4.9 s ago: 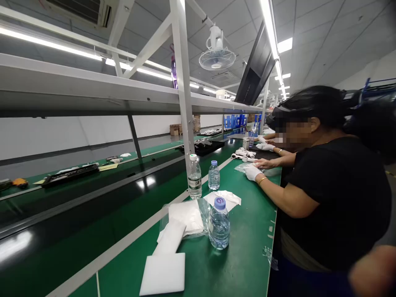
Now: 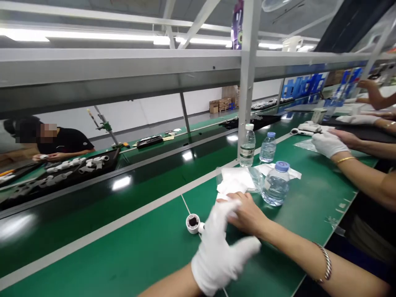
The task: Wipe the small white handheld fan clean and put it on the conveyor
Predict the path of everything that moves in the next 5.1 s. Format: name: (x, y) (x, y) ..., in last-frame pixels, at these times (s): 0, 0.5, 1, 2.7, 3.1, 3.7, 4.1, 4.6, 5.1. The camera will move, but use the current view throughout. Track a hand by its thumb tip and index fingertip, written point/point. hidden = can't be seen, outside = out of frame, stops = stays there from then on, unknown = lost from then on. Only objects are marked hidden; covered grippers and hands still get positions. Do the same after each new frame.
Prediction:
small white handheld fan: (197, 225) (197, 225) (197, 225) (197, 225) (187, 230) (192, 208) (194, 223) (198, 225) (198, 225)
white rectangular sponge: (225, 198) (346, 213) (347, 215) hidden (242, 195) (227, 198) (223, 196) (214, 207) (213, 210)
clear water bottle with purple-blue cap: (276, 185) (281, 184) (286, 183) hidden hidden hidden hidden hidden hidden
right hand: (227, 215)/(220, 202) (346, 202)/(322, 194) (344, 203)/(331, 195) unknown

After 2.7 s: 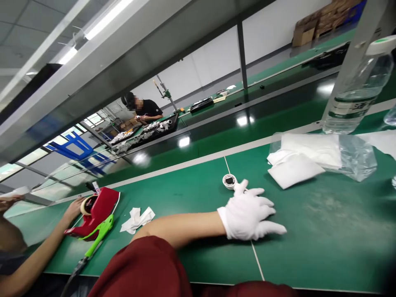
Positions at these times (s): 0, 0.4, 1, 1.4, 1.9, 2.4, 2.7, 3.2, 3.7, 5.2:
small white handheld fan: (234, 186) (228, 186) (237, 173) (240, 193) (245, 198) (244, 199) (245, 200) (248, 202) (250, 199) (250, 181)
white rectangular sponge: hidden (304, 168) (277, 167) (270, 164) (254, 172) (251, 175) (251, 173) (254, 172) (255, 174) (244, 183)
left hand: (291, 240)/(276, 219) (230, 193)/(216, 194) (236, 178)/(237, 168) (238, 186)/(243, 184) (242, 192)/(244, 188) (246, 192)/(244, 192) (248, 194)/(245, 195) (250, 197)/(245, 199) (232, 184)/(236, 179) (234, 167)/(249, 172)

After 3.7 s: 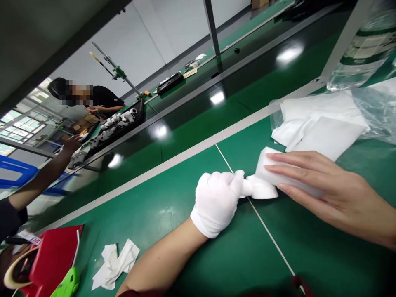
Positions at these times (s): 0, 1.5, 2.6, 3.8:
small white handheld fan: (252, 187) (247, 169) (251, 173) (239, 170)
white rectangular sponge: (286, 172) (269, 189) (275, 179) (281, 190)
left hand: (238, 184)/(240, 174) (236, 160)/(261, 164) (242, 167)/(257, 171) (227, 162)/(251, 163)
right hand: (285, 193)/(265, 174) (278, 204)/(259, 197) (278, 200)/(259, 191) (289, 206)/(263, 205)

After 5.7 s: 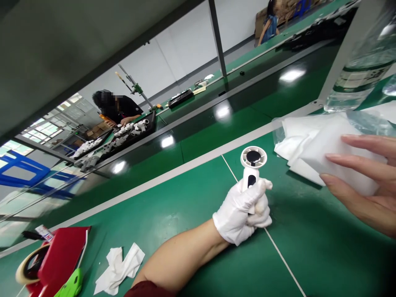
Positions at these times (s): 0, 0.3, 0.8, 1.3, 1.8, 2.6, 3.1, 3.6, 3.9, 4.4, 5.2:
small white handheld fan: (252, 175) (263, 180) (257, 167) (239, 147) (257, 136) (277, 159) (280, 173) (280, 171) (289, 173) (286, 166) (326, 246)
white rectangular sponge: (343, 157) (313, 177) (303, 167) (308, 174) stops
white wiping cloth: (288, 148) (288, 148) (288, 148) (288, 148) (292, 146) (296, 138) (283, 153) (282, 150) (325, 175) (313, 140) (315, 151)
left hand: (273, 183)/(273, 187) (301, 214)/(283, 202) (267, 191)/(254, 183) (265, 164)/(255, 161) (287, 158)/(270, 153) (296, 181)/(276, 172) (270, 187)/(278, 172) (262, 184)/(271, 178) (261, 176)/(265, 177) (285, 191)/(282, 185) unknown
right hand: (315, 176)/(333, 156) (298, 192)/(294, 185) (302, 177)/(295, 154) (338, 132)/(327, 129) (299, 133)/(308, 126) (303, 132)/(295, 135) (287, 139)/(281, 154) (287, 144)/(279, 158) (287, 133)/(294, 158) (297, 123)/(308, 140) (312, 245)/(307, 235)

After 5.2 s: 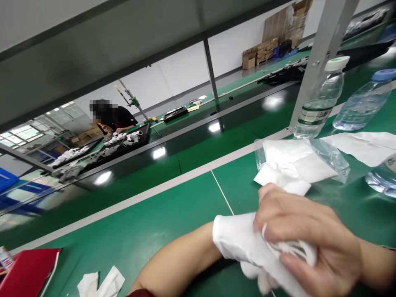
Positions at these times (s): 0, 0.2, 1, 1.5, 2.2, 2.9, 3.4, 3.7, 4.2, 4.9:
small white handheld fan: (282, 250) (283, 230) (278, 187) (283, 184) (249, 177) (250, 172) (257, 167) (258, 165) (254, 162) (249, 161)
right hand: (275, 252)/(267, 241) (295, 218)/(281, 213) (290, 157)/(277, 159) (293, 159)/(277, 159) (259, 193)/(252, 166) (259, 183)/(255, 159) (266, 177)/(264, 152) (267, 177)/(267, 149) (267, 173)/(262, 146) (267, 172)/(261, 143)

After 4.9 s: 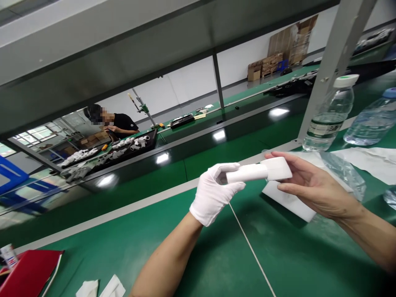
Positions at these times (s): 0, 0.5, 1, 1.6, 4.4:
small white handheld fan: (260, 172) (262, 172) (264, 173) (258, 176) (253, 148)
left hand: (249, 186)/(239, 169) (248, 186)/(235, 163) (249, 187)/(239, 168) (247, 190)/(240, 170) (385, 265)/outside
right hand: (278, 184)/(271, 154) (279, 183)/(275, 158) (279, 187)/(279, 156) (279, 186)/(275, 164) outside/(372, 281)

